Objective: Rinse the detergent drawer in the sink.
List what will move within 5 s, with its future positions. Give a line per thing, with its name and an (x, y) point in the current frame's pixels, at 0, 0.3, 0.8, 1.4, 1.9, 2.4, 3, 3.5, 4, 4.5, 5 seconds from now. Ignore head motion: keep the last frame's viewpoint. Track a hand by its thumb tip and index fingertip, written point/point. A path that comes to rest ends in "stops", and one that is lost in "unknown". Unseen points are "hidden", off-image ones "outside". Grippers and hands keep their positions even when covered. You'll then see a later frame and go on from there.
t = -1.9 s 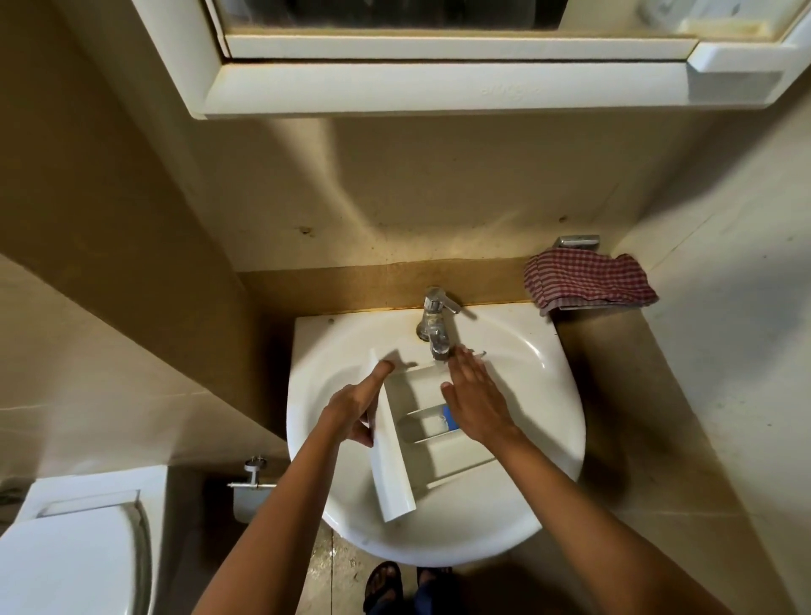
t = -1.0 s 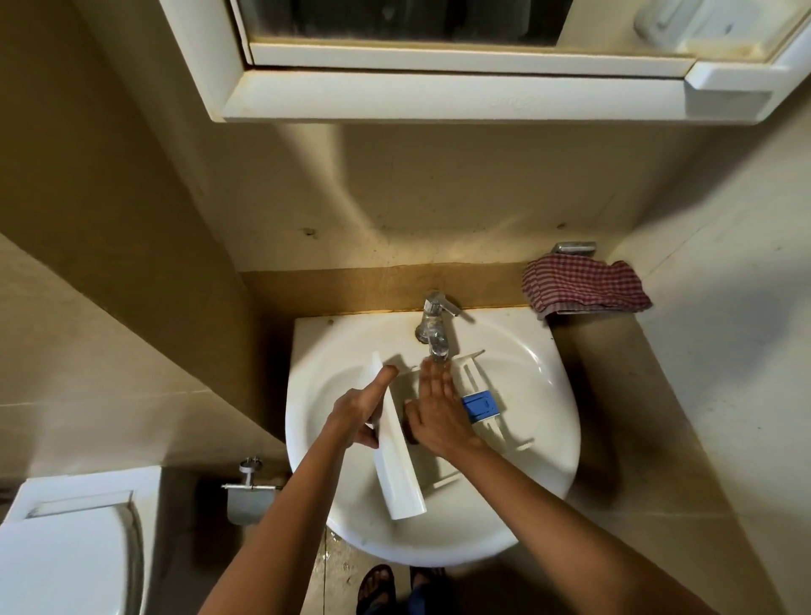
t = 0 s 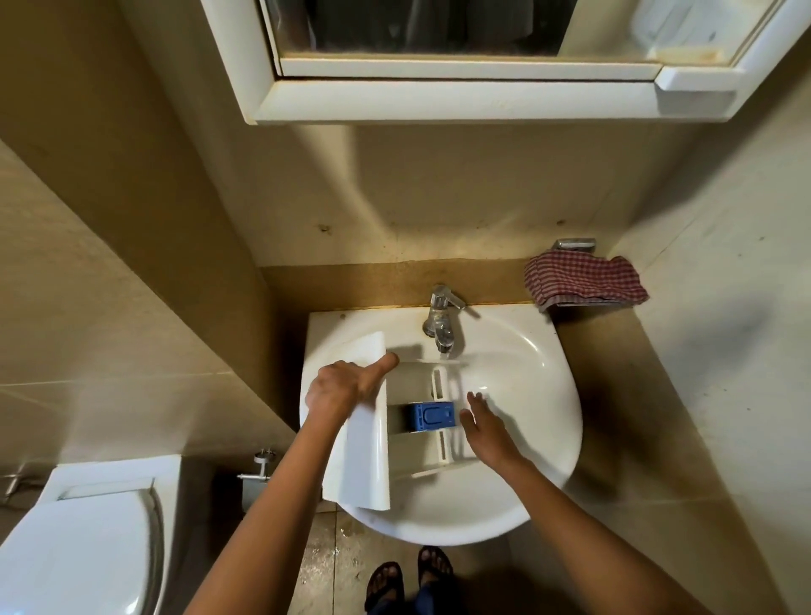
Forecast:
white detergent drawer with blue insert: (395, 420) (404, 438) (446, 436) (471, 418) (470, 416) (449, 426) (455, 428) (463, 430) (454, 443) (428, 431) (423, 419)
left hand: (396, 351)/(360, 404) (414, 363)/(373, 392) (423, 343)/(402, 378) (443, 368)/(436, 376) (414, 377)/(409, 392) (389, 387)/(389, 406) (397, 380)/(401, 383) (404, 385)/(410, 386) (417, 401)/(418, 390) (364, 379)/(369, 413) (393, 389)/(395, 400)
right hand: (463, 413)/(471, 393) (456, 394)/(464, 361) (481, 388)/(479, 385) (533, 379)/(528, 375) (534, 391)/(528, 393) (432, 389)/(452, 373) (399, 416)/(403, 392) (406, 403)/(406, 405) (429, 373)/(432, 370) (421, 381)/(420, 375) (440, 370)/(433, 379)

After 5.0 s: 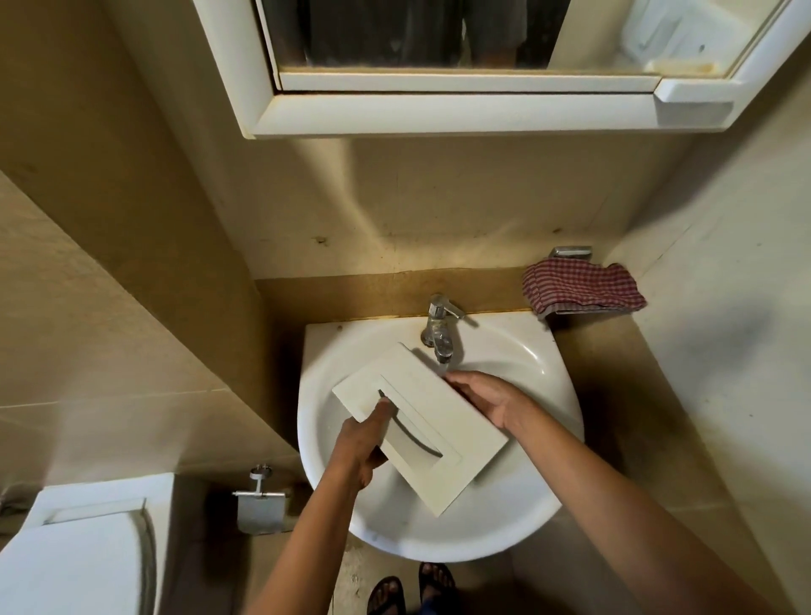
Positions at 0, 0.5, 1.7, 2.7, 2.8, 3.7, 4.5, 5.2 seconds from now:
white detergent drawer with blue insert: (424, 431) (423, 416) (430, 438) (420, 420) (406, 411) (395, 425) (404, 441) (412, 439)
left hand: (394, 402)/(396, 412) (393, 394)/(395, 396) (419, 365)/(426, 373) (425, 373)/(425, 386) (431, 366)/(419, 393) (456, 426)/(432, 427) (436, 420)/(430, 433) (464, 415)/(461, 439)
right hand: (440, 381)/(433, 390) (447, 368)/(438, 367) (425, 374)/(414, 357) (438, 372)/(435, 364) (438, 369)/(440, 363) (454, 372)/(444, 379) (445, 363)/(434, 368) (452, 393)/(441, 373)

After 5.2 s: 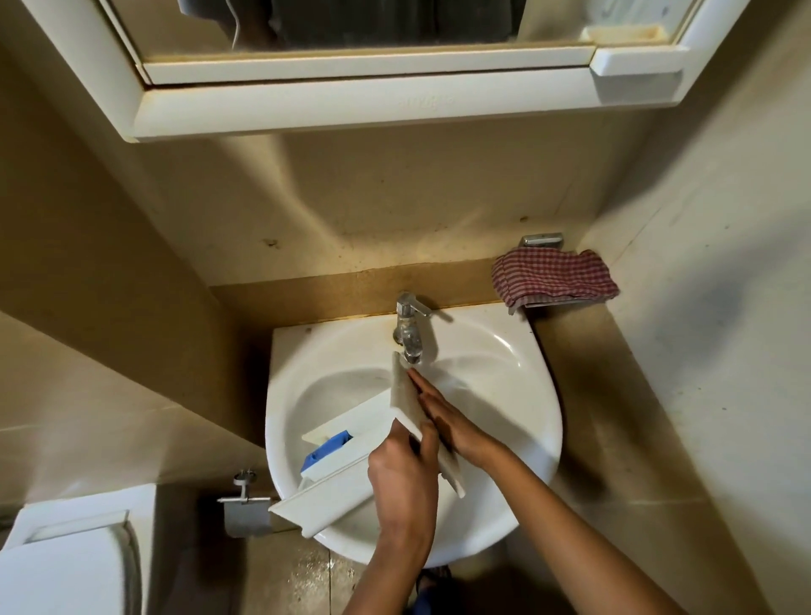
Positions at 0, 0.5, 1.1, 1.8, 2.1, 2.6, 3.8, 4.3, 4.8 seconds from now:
white detergent drawer with blue insert: (371, 450) (376, 445) (362, 450) (356, 449) (360, 447) (361, 437) (374, 408) stops
left hand: (426, 421)/(422, 448) (409, 400)/(414, 437) (446, 443)/(434, 467) (419, 421)/(414, 431) (425, 410)/(418, 429) (401, 376)/(395, 385) (402, 376)/(395, 382) (395, 378)/(385, 389) (390, 377)/(381, 390)
right hand: (420, 396)/(411, 375) (414, 402)/(397, 372) (407, 376)/(403, 387) (399, 372)/(387, 368) (404, 375)/(397, 372) (400, 369)/(388, 365) (449, 387)/(443, 384) (421, 373)/(417, 370) (420, 387)/(413, 366)

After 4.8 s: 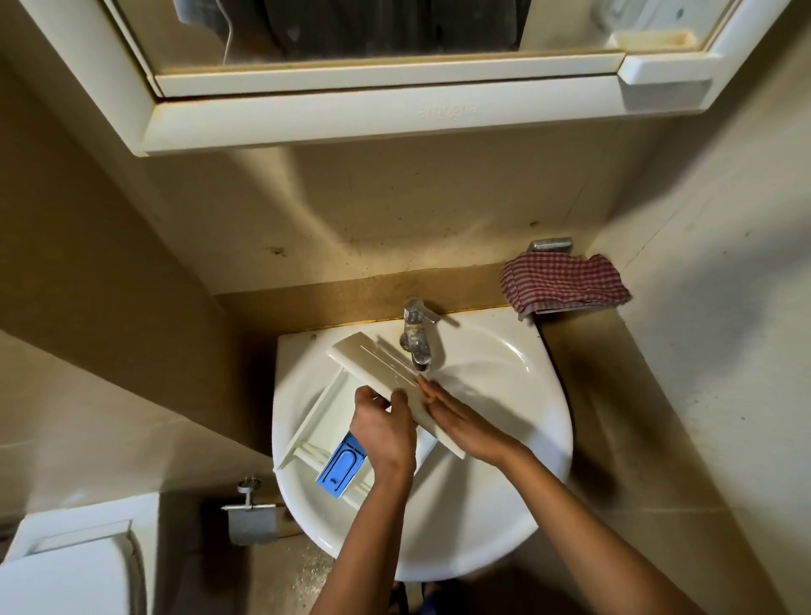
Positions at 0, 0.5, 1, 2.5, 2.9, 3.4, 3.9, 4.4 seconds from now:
white detergent drawer with blue insert: (374, 425) (367, 439) (375, 465) (376, 417) (383, 418) (386, 421) (416, 436) (418, 433)
left hand: (396, 389)/(387, 403) (393, 385)/(384, 403) (303, 422)/(296, 429) (365, 461)/(353, 442) (320, 481)/(317, 521) (346, 417)/(344, 432) (378, 455)/(396, 451) (391, 464)/(396, 450)
right hand: (426, 399)/(419, 376) (448, 441)/(416, 395) (409, 383)/(391, 367) (448, 372)/(438, 369) (450, 367)/(442, 365) (451, 369)/(443, 366) (452, 361)/(446, 361) (423, 386)/(431, 380)

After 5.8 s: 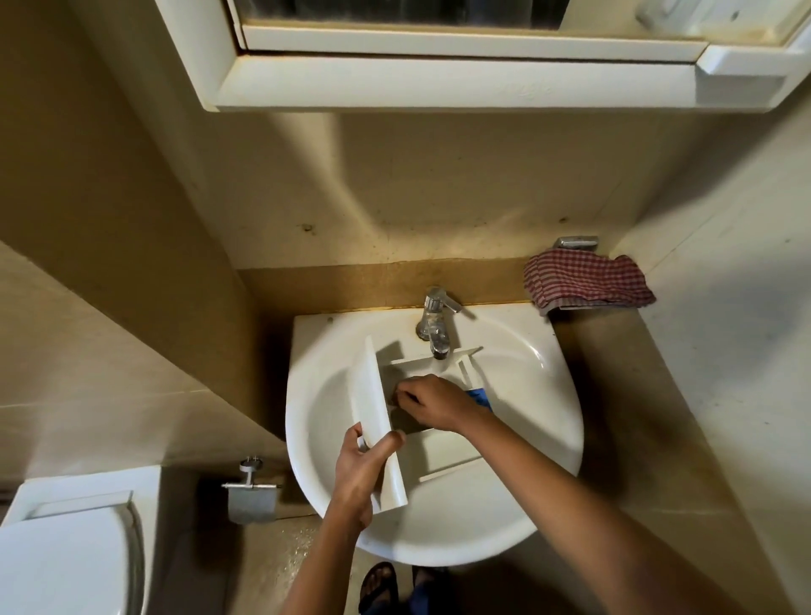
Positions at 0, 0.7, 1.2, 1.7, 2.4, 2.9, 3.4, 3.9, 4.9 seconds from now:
white detergent drawer with blue insert: (418, 418) (376, 418) (393, 418) (401, 415) (404, 418) (404, 415) (401, 425) (370, 438) (372, 365)
left hand: (405, 439)/(387, 429) (380, 448)/(332, 435) (405, 453)/(375, 449) (408, 470)/(386, 457) (411, 475)/(395, 465) (410, 472)/(394, 463) (413, 475)/(398, 474) (384, 508)/(377, 484) (377, 453)/(359, 420)
right hand: (400, 392)/(407, 401) (459, 369)/(451, 364) (461, 362)/(452, 357) (465, 366)/(452, 359) (468, 367)/(452, 359) (466, 367)/(452, 359) (466, 368)/(450, 364) (432, 376)/(419, 355) (371, 435)/(355, 404)

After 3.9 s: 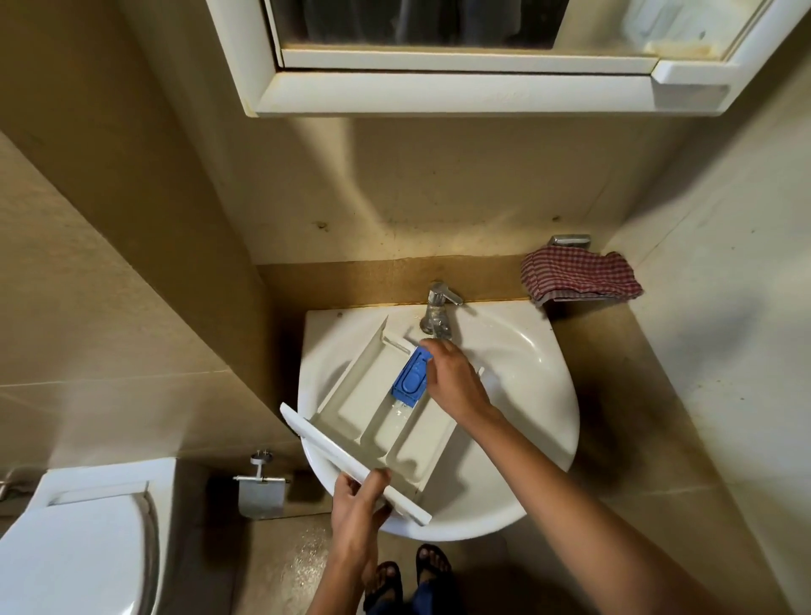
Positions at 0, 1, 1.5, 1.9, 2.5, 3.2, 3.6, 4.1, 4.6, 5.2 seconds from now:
white detergent drawer with blue insert: (378, 418) (381, 350) (401, 351) (402, 346) (403, 344) (378, 344) (379, 350) (392, 347) (368, 366) (369, 392)
left hand: (391, 478)/(384, 462) (384, 428)/(367, 402) (380, 414)/(373, 391) (387, 409)/(385, 389) (380, 403)/(377, 387) (364, 399)/(349, 369) (355, 403)/(357, 392) (373, 401)/(368, 386) (369, 407)/(338, 383) (408, 399)/(338, 408)
right hand: (435, 363)/(423, 344) (379, 414)/(365, 385) (399, 403)/(376, 380) (385, 400)/(364, 362) (408, 423)/(380, 394) (429, 403)/(403, 384) (413, 423)/(401, 418) (379, 426)/(362, 388) (441, 413)/(416, 394) (460, 387)/(452, 379)

